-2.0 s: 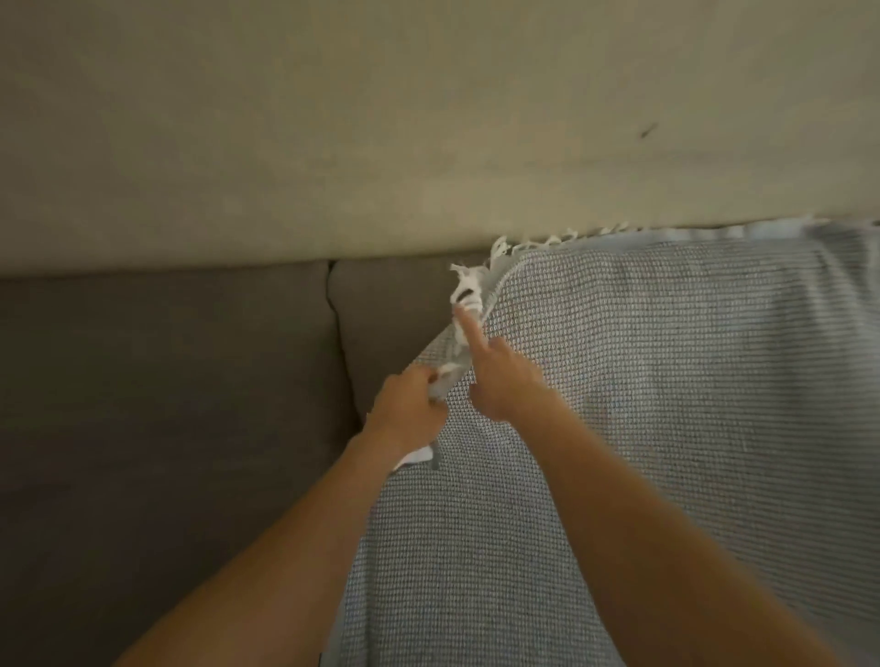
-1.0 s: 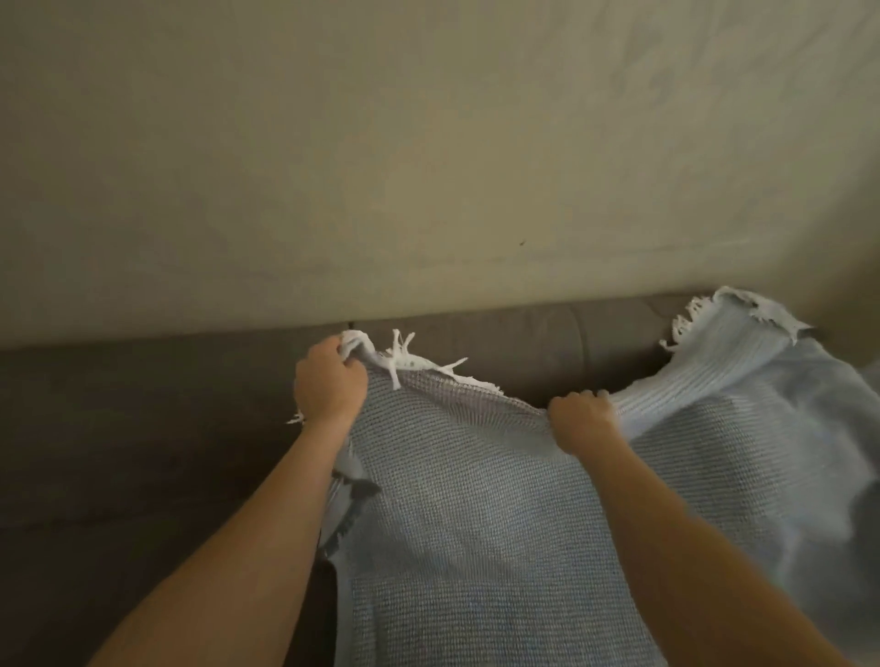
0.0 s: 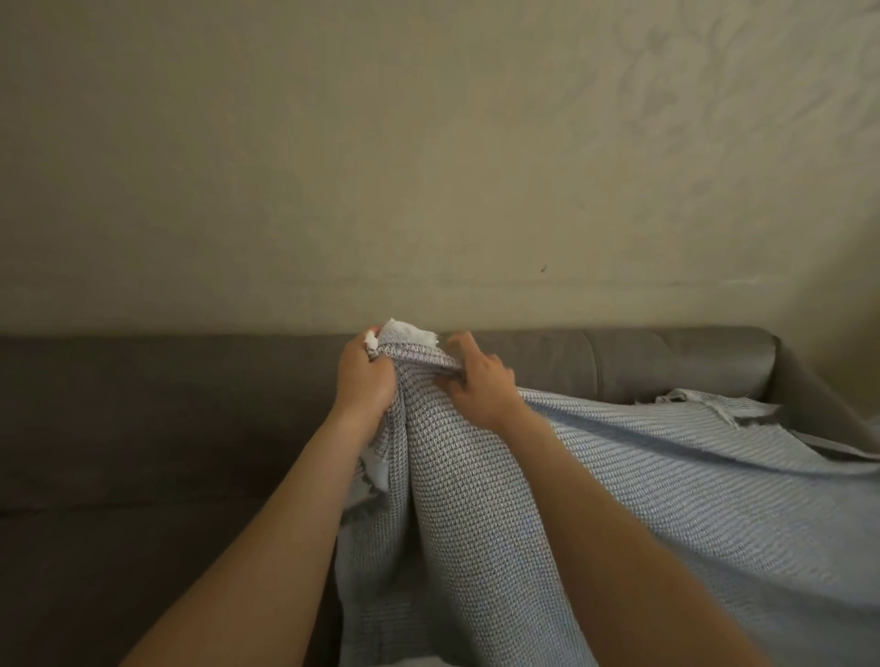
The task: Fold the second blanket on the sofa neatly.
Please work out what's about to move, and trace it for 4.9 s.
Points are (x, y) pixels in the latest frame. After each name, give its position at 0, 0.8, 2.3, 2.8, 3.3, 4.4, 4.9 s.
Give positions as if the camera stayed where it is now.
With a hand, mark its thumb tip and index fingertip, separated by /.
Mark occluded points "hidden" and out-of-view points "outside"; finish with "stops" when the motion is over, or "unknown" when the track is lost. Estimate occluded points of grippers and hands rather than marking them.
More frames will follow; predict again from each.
blue-gray woven blanket with white fringe: (509, 516) (504, 515) (433, 525) (438, 523) (434, 503) (444, 528) (436, 516)
left hand: (383, 354)/(404, 332) (414, 369)/(391, 349) (367, 400)/(375, 391) (400, 383)/(412, 375) (338, 346)/(347, 325) (388, 417)/(381, 417) (380, 386)/(401, 377)
right hand: (443, 381)/(446, 355) (440, 378)/(459, 379) (460, 396)/(435, 390) (429, 386)/(427, 365) (436, 433)/(447, 431) (453, 416)/(452, 413) (424, 416)/(437, 413)

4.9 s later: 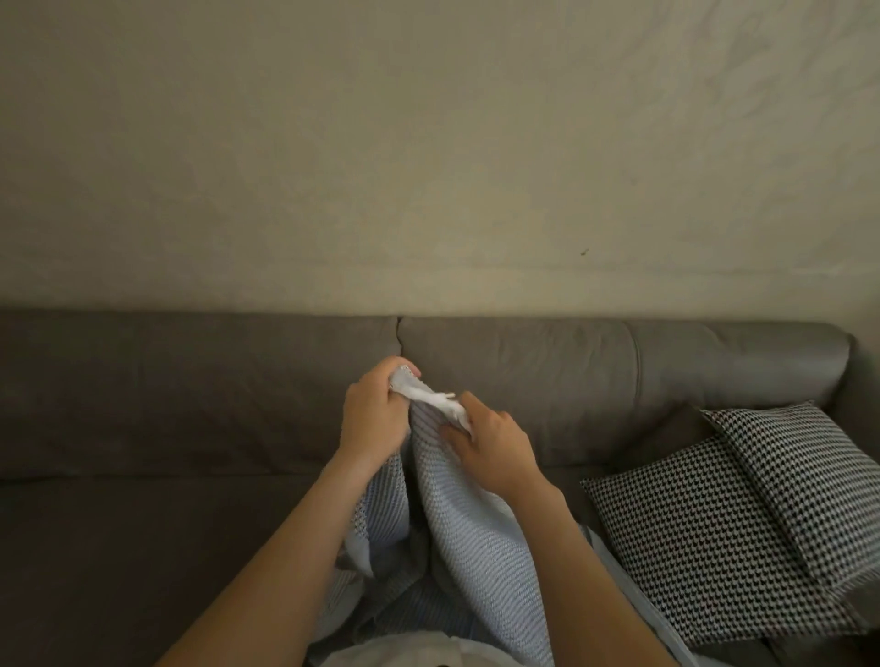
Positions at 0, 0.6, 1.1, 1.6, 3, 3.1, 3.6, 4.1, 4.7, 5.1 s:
blue-gray woven blanket with white fringe: (451, 543) (446, 535) (401, 440) (370, 461) (421, 564) (423, 566) (418, 583) (414, 612) (405, 585) (406, 566)
left hand: (394, 391)/(418, 382) (329, 374)/(346, 362) (346, 266)/(356, 243) (338, 299)/(349, 271) (448, 461)/(437, 458) (458, 492)/(436, 469) (439, 478)/(446, 478) (408, 505)/(435, 481) (397, 483)/(385, 507) (376, 461)/(389, 454)
right hand: (442, 427)/(457, 423) (499, 477)/(497, 484) (372, 208)/(339, 176) (427, 261)/(416, 238) (464, 452)/(462, 462) (471, 452)/(470, 459) (483, 471)/(449, 453) (418, 513)/(391, 490) (433, 457)/(416, 448) (458, 430)/(454, 451)

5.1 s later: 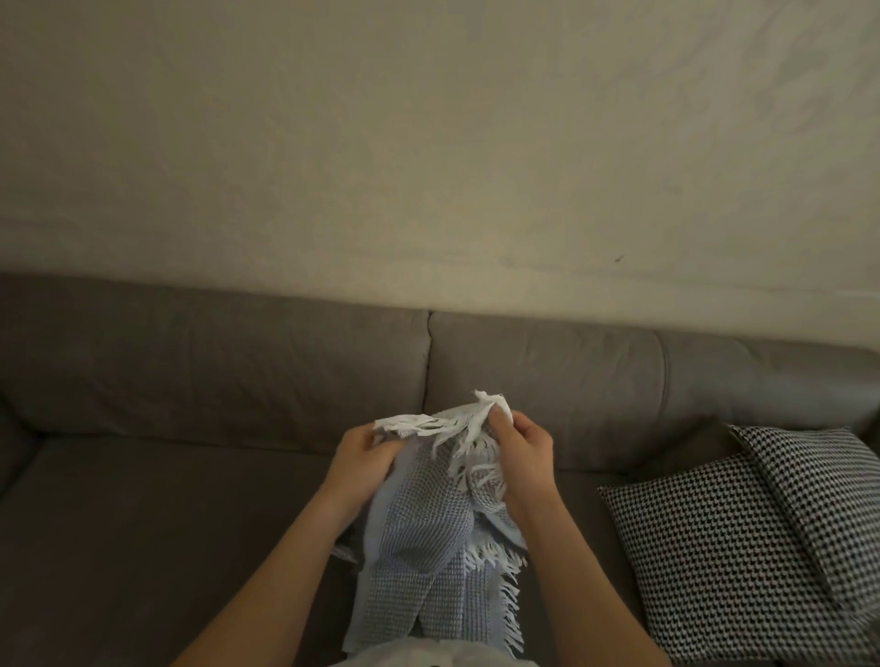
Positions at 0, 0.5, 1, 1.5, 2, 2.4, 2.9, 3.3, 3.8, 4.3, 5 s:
blue-gray woven blanket with white fringe: (433, 529) (435, 530) (431, 551) (441, 547) (441, 553) (436, 550) (423, 527) (433, 529) (433, 533) stops
left hand: (412, 431)/(424, 426) (453, 454)/(450, 457) (394, 443)/(393, 449) (387, 450)/(381, 441) (452, 462)/(447, 438) (409, 439)/(417, 432) (352, 403)/(357, 403) (371, 428)/(376, 442) (392, 420)/(392, 436) (439, 437)/(444, 435) (441, 437)/(440, 430)
right hand: (490, 410)/(484, 431) (473, 416)/(469, 422) (527, 487)/(536, 490) (499, 442)/(516, 476) (466, 418)/(453, 441) (440, 467)/(443, 442) (524, 466)/(520, 473) (490, 430)/(479, 444) (499, 418)/(502, 444) (467, 471)/(458, 459) (460, 462)/(456, 454)

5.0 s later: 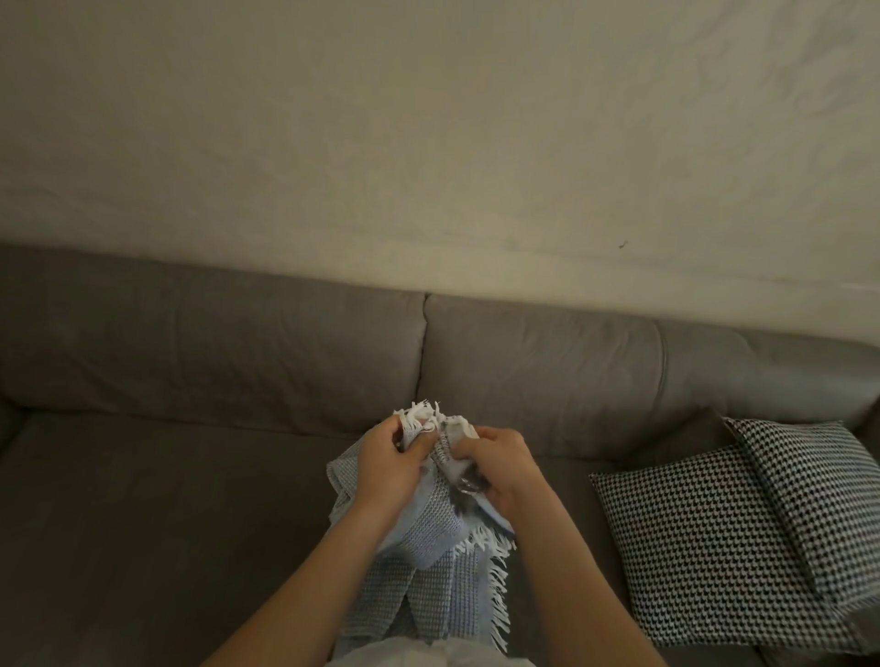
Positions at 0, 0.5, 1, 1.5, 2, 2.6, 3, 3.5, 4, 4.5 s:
blue-gray woven blanket with white fringe: (429, 529) (432, 524) (435, 530) (434, 537) (438, 538) (440, 538) (443, 539) (443, 540) (464, 522) (474, 499)
left hand: (434, 429)/(433, 422) (428, 428)/(417, 433) (447, 445)/(437, 427) (442, 453)/(421, 475) (439, 449)/(430, 469) (451, 438)/(444, 464) (452, 465)/(469, 426) (460, 457)/(450, 434) (458, 454)/(463, 464) (422, 454)/(418, 451)
right hand: (453, 455)/(448, 446) (498, 404)/(505, 442) (448, 446)/(439, 450) (461, 443)/(467, 458) (445, 466)/(456, 479) (463, 437)/(481, 463) (459, 445)/(460, 459) (498, 441)/(501, 457) (528, 385)/(523, 399) (584, 365)/(578, 366)

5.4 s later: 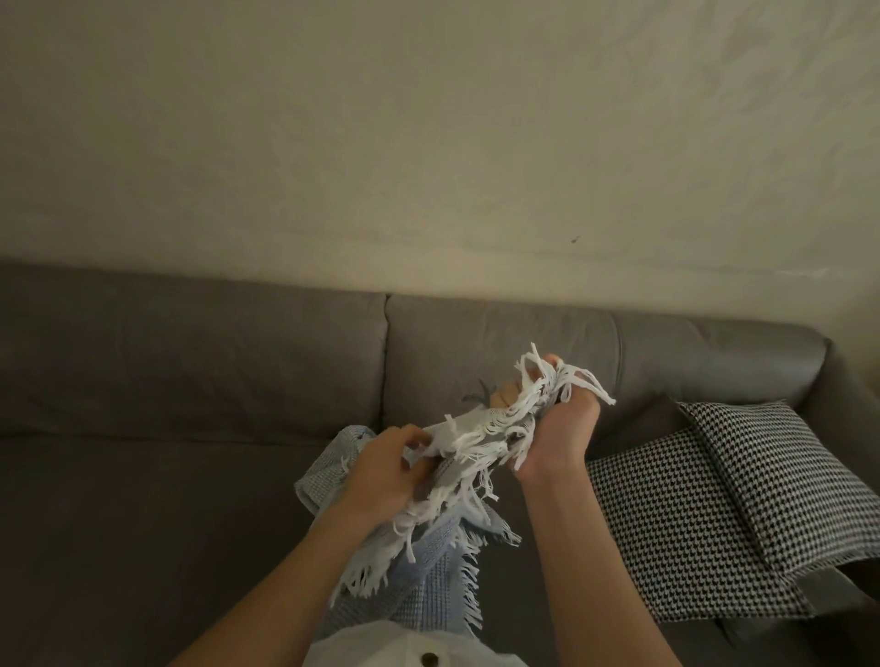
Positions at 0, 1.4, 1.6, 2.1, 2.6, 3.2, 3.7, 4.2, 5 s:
blue-gray woven blanket with white fringe: (433, 516) (429, 497) (430, 490) (418, 478) (394, 456) (397, 467) (444, 474) (457, 470) (483, 495)
left hand: (437, 452)/(432, 445) (414, 455)/(401, 469) (399, 439)/(387, 451) (356, 391)/(359, 376) (408, 314)/(408, 309) (406, 365)/(381, 353) (387, 447)/(383, 444) (378, 438)/(370, 427) (430, 476)/(425, 448)
right hand: (543, 371)/(556, 392) (526, 351)/(533, 344) (540, 348)/(534, 327) (487, 376)/(497, 357) (479, 384)/(469, 346) (457, 365)/(467, 372) (442, 340)/(435, 333) (533, 311)/(507, 310) (566, 361)/(580, 362)

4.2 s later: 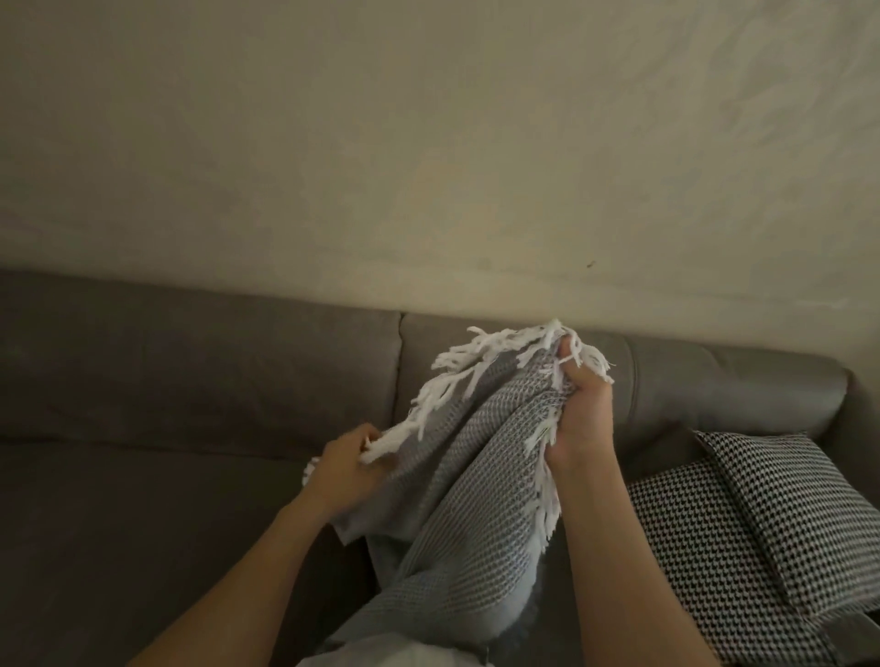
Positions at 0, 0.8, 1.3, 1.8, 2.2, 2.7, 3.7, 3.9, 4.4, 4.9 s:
blue-gray woven blanket with white fringe: (474, 495) (502, 523) (500, 517) (489, 514) (481, 502) (482, 496) (487, 491) (474, 482) (419, 455) (436, 496)
left hand: (395, 458)/(387, 448) (446, 500)/(441, 470) (473, 484)/(468, 471) (398, 414)/(416, 412) (385, 391)/(387, 417) (423, 463)/(420, 445) (444, 469)/(431, 479) (397, 432)/(398, 435) (352, 321)/(345, 276) (340, 382)/(346, 373)
right hand: (557, 339)/(529, 336) (590, 390)/(605, 393) unknown

